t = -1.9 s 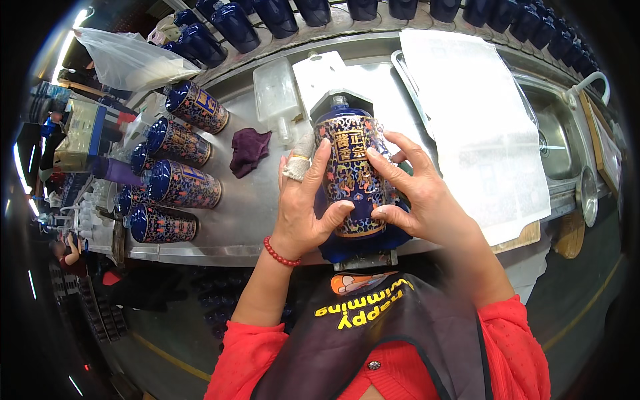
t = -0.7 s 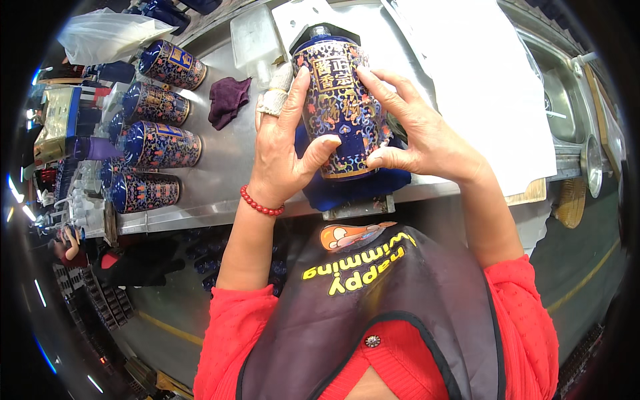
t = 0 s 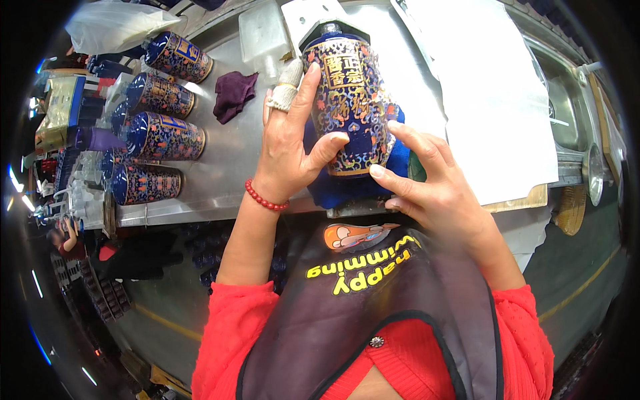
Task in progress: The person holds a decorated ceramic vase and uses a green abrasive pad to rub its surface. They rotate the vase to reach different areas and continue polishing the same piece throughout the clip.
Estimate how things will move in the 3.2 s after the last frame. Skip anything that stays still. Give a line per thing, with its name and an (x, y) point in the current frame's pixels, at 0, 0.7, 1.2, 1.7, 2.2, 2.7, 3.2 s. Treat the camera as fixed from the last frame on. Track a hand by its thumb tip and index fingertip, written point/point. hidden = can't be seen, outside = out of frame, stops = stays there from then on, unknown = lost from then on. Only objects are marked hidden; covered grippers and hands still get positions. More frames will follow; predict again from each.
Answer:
flat green pad: (415, 166) (414, 162) (413, 159) (422, 157) (415, 163) (409, 140) (391, 63)
left hand: (352, 147)/(312, 68) (358, 179)/(303, 113) (349, 178)/(352, 151) (360, 181)/(378, 166) (357, 174)/(354, 136) (340, 170)/(308, 111) (356, 161)/(316, 106)
right hand: (394, 201)/(379, 171) (393, 168)/(386, 133) (380, 164)/(380, 150) (398, 160)/(393, 146) (387, 172)/(390, 125) (376, 176)/(379, 123) (360, 97)/(346, 55)

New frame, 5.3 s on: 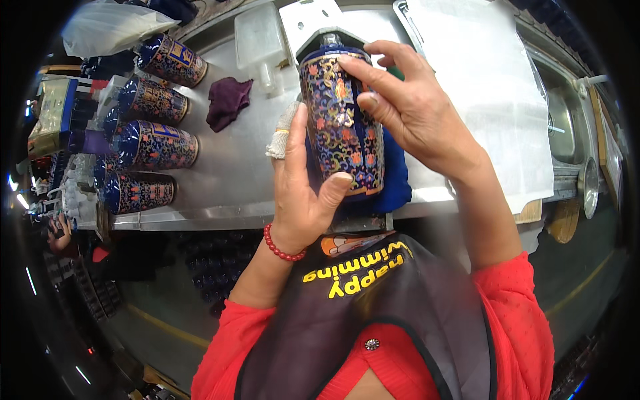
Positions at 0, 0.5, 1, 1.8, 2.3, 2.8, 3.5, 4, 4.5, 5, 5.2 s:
flat green pad: (395, 74) (395, 72) hidden hidden hidden hidden hidden hidden (409, 129) (438, 126) (438, 135)
left hand: (357, 180)/(302, 103) (366, 188)/(305, 105) (371, 177)/(329, 95) (384, 144)/(328, 61) (381, 146)/(322, 58) (387, 196)/(333, 94) (385, 196)/(341, 108) (387, 191)/(355, 115) (377, 187)/(339, 109) (371, 195)/(328, 123) (376, 192)/(316, 122)
right hand: (362, 96)/(346, 60) (362, 95)/(347, 62) (375, 97)/(364, 54) (371, 115)/(365, 66) (372, 116)/(367, 65) (382, 132)/(376, 83) (384, 156)/(384, 105) (377, 168)/(376, 112) (372, 157)/(368, 106) (425, 135)/(422, 85) (446, 118)/(440, 79)

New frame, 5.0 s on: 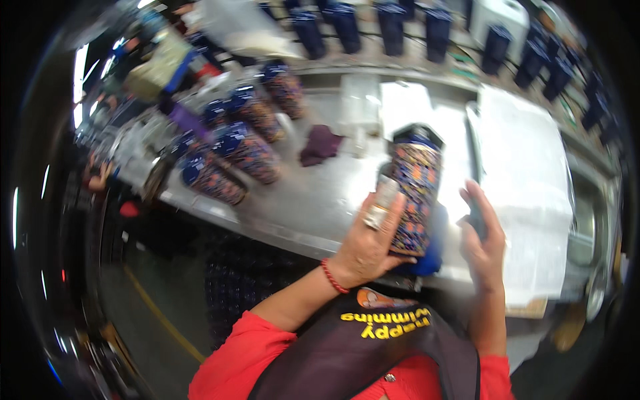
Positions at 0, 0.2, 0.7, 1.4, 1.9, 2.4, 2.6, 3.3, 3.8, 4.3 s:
flat green pad: (476, 220) (474, 227) (494, 222) (444, 168) (438, 163) (437, 162) (437, 163) (441, 166) (451, 173) (456, 177)
left hand: (408, 262)/(399, 195) (413, 260)/(391, 191) (414, 261)/(390, 193) (396, 184)/(392, 158) (398, 186)/(396, 155) (395, 185)/(395, 156) (397, 185)/(397, 159) (393, 203)/(406, 190) (404, 190)/(402, 178) (408, 189)/(406, 180)
right hand: (465, 225)/(473, 184) (483, 214)/(488, 182) (495, 201)/(497, 188) (433, 170)/(431, 149) (427, 170)/(419, 147) (428, 164)/(420, 148) (428, 165)/(420, 149) (431, 172)/(423, 148) (444, 173)/(440, 152) (446, 177)/(444, 157)

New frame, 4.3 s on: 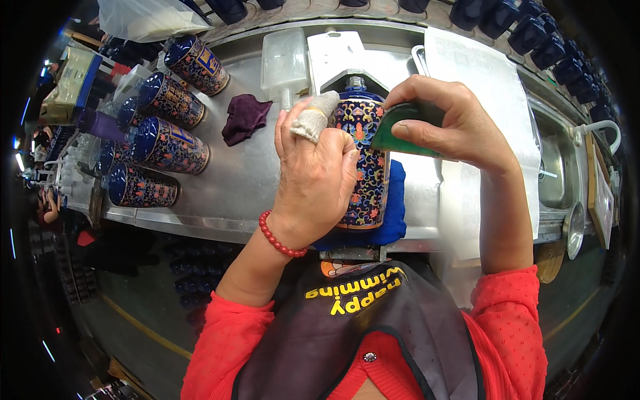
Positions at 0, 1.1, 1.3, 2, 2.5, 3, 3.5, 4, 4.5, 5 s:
flat green pad: (408, 129) (400, 129) (394, 165) (386, 181) (412, 159) (401, 149) (402, 148) (420, 150) (408, 165) (405, 164)
left hand: (351, 150)/(347, 141) (339, 183)/(351, 161) (337, 183)/(350, 162) (339, 180)/(351, 161) (338, 165)/(338, 147) (350, 156)/(340, 135) (355, 159)/(343, 134) (350, 157)/(340, 136) (345, 159)/(340, 143) (342, 161)/(338, 147)
right hand: (396, 131)/(390, 108) (396, 135)/(390, 112) (397, 171)/(394, 156) (395, 200)/(389, 179) (414, 164)/(401, 139) (377, 154)/(381, 141) (380, 157)/(382, 140) (419, 140)/(412, 100) (405, 155)/(394, 130) (401, 158)/(388, 132)

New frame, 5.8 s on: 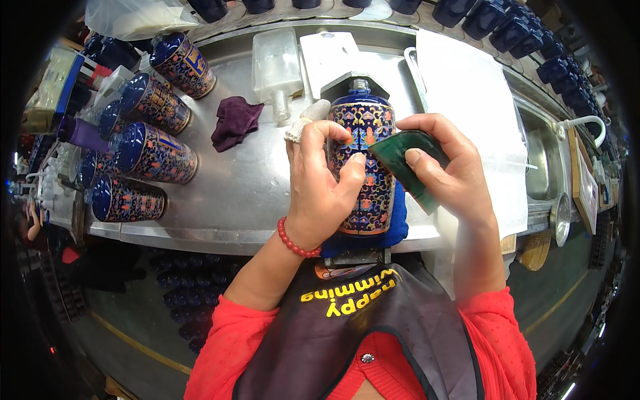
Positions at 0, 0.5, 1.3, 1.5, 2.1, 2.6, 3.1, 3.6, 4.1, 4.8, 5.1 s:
flat green pad: (411, 164) (410, 159) (414, 176) (412, 175) (390, 181) (387, 177) (388, 177) (389, 176) (387, 177) (388, 177) (398, 174)
left hand: (356, 160)/(342, 136) (345, 158)/(332, 132) (350, 153)/(338, 119) (347, 154)/(339, 122) (352, 157)/(339, 121) (355, 158)/(342, 119) (353, 156)/(341, 121) (353, 154)/(343, 118) (352, 154)/(342, 119) stops
right hand: (411, 154)/(399, 129) (401, 177)/(375, 155) (416, 179)/(425, 159) (412, 179)/(417, 160) (398, 197)/(388, 180) (395, 196)/(384, 177) (397, 196)/(385, 176) (402, 195)/(384, 178) (397, 193)/(385, 175) (399, 192)/(386, 176) (411, 187)/(400, 170)

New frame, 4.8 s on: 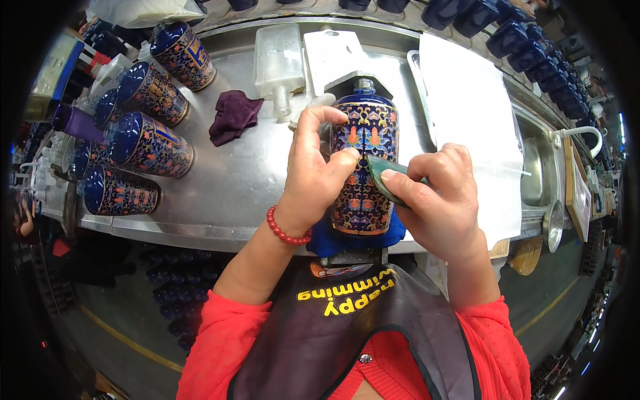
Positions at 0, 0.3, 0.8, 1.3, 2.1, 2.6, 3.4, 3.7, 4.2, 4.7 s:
flat green pad: (390, 178) (400, 175) (391, 178) (390, 177) (393, 176) (410, 166) stops
right hand: (400, 193)/(390, 177) (411, 188)/(403, 171) (400, 197)/(391, 178) (398, 195)/(390, 177) (407, 187)/(394, 176) (407, 172)/(403, 153) stops

